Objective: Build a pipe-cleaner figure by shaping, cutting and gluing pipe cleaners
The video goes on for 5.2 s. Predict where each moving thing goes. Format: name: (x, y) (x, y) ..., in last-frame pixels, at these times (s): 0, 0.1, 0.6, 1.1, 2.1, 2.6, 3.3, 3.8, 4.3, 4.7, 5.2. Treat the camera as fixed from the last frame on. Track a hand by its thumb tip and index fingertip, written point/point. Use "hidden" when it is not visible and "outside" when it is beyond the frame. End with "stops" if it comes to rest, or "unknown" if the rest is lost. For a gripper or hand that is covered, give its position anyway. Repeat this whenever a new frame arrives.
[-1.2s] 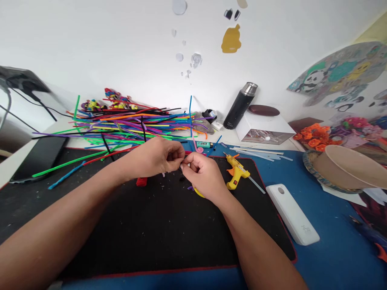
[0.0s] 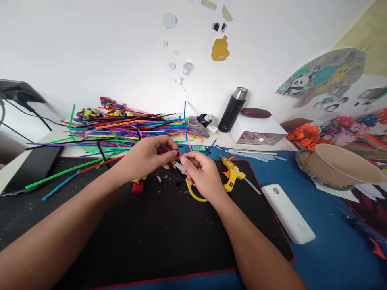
scissors with yellow and red handles: (190, 182) (190, 182) (190, 182) (190, 182) (190, 182) (188, 180) (195, 185) (188, 191) (189, 187) stops
small black pipe-cleaner piece: (178, 156) (180, 156) (184, 158) (185, 158) (172, 141) (166, 138) (163, 137) (165, 142) (172, 152) (174, 157) (177, 159)
left hand: (181, 155)/(176, 155) (181, 155)/(177, 155) (186, 161)/(185, 157) (187, 161)/(183, 163) (173, 148)/(168, 150) (165, 143)/(162, 144) (163, 141)/(161, 143) (162, 147)/(162, 148) (168, 158)/(168, 159) (172, 162)/(170, 162) (173, 164)/(171, 165)
right hand: (180, 158)/(181, 162) (181, 156)/(183, 161) (183, 157)/(184, 161) (185, 155)/(186, 160) (190, 170)/(191, 164) (198, 187)/(192, 176) (189, 185)/(192, 181) (194, 186)/(186, 184) (183, 184)/(186, 183) (178, 186)/(185, 185) (179, 186)/(186, 186)

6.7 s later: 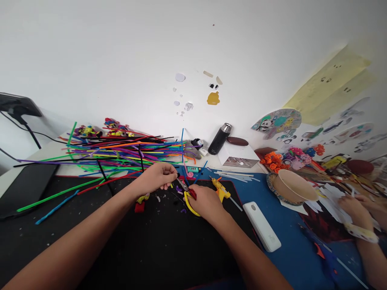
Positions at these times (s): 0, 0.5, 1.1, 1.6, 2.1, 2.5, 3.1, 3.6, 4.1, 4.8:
scissors with yellow and red handles: (188, 196) (188, 205) stops
small black pipe-cleaner piece: (178, 175) (180, 179) (180, 178) (184, 183) (183, 184) (185, 181) (187, 181) (187, 181) (187, 180) (184, 188)
left hand: (180, 177)/(174, 179) (182, 181)/(177, 183) (182, 180)/(177, 183) (187, 184)/(179, 188) (188, 185)/(179, 188) (190, 182)/(181, 186) (184, 182)/(185, 184) (183, 183)/(184, 184) (183, 182)/(186, 179) (174, 204)/(175, 202)
right hand: (187, 197)/(188, 191) (187, 188)/(185, 184) (180, 181)/(181, 182) (183, 187)/(181, 183) (184, 186)/(181, 187) (186, 184)/(185, 187) (186, 183)/(185, 186) (186, 182)/(185, 187) (186, 183)/(185, 188) (185, 187)/(184, 191)

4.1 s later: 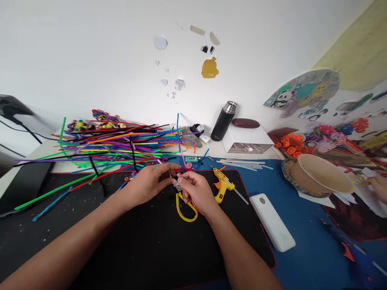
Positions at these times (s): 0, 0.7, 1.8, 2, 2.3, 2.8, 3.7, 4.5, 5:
small black pipe-cleaner piece: (180, 174) (175, 184) hidden hidden hidden hidden hidden hidden hidden
left hand: (173, 177)/(178, 172) (169, 198)/(170, 196) (156, 213)/(161, 212) (157, 211)/(161, 211) (158, 193)/(161, 193) (169, 189)/(167, 190) (164, 186)/(163, 190) (168, 191)/(163, 195) (157, 186)/(150, 189)
right hand: (177, 178)/(178, 182) (176, 183)/(175, 187) (170, 199)/(170, 201) (169, 200)/(170, 200) (171, 197)/(169, 195) (175, 186)/(173, 188) stops

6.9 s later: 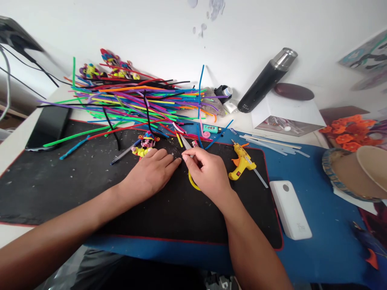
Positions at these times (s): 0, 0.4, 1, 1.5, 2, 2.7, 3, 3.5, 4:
left hand: (174, 167)/(178, 164) (174, 161)/(175, 162) (179, 157)/(175, 161) (182, 160)/(180, 163) (183, 150)/(176, 150) (190, 156)/(182, 158) (187, 153)/(179, 160) (177, 154)/(179, 143) (181, 155)/(184, 153)

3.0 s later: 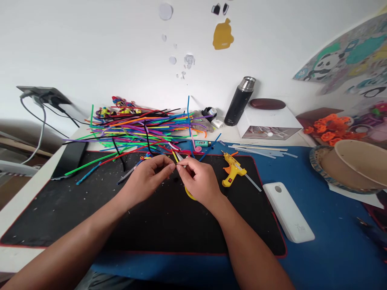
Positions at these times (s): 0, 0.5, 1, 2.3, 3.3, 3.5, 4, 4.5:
yellow hot glue gun: (234, 168) (234, 168) (234, 168) (234, 168) (234, 168) (235, 167) (237, 161) (239, 155)
small black pipe-cleaner piece: (176, 165) (179, 162) (176, 165) (173, 168) (208, 141) (209, 142) (218, 166) (215, 172)
left hand: (177, 165)/(173, 172) (170, 167)/(172, 158) (173, 167)/(176, 166) (168, 170)/(172, 170) (199, 178)/(200, 178) (217, 174)/(219, 175) unknown
right hand: (179, 167)/(177, 170) (180, 163)/(180, 168) (176, 167)/(177, 170) (173, 171)/(174, 176) (209, 142)/(207, 150) (214, 143)/(212, 153) (217, 165)/(216, 174) (217, 174)/(215, 183)

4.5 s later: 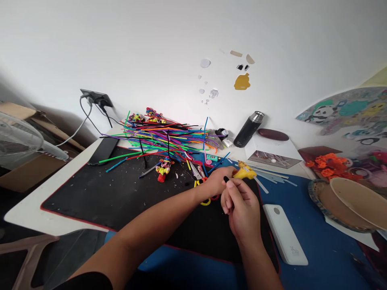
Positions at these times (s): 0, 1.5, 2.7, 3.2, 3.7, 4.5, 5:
yellow hot glue gun: (244, 172) (233, 139) hidden (157, 124) (183, 128) (190, 142) (190, 143)
small black pipe-cleaner piece: (226, 179) (219, 202) (197, 186) (187, 159) (204, 152) (210, 152) (208, 152)
left hand: (237, 181)/(238, 181) (241, 149)/(234, 152) unknown
right hand: (228, 180)/(225, 188) (224, 198)/(218, 203) (197, 185)/(195, 191) (188, 156)/(187, 164) (205, 152)/(202, 158) (210, 151)/(208, 158) (209, 151)/(207, 158)

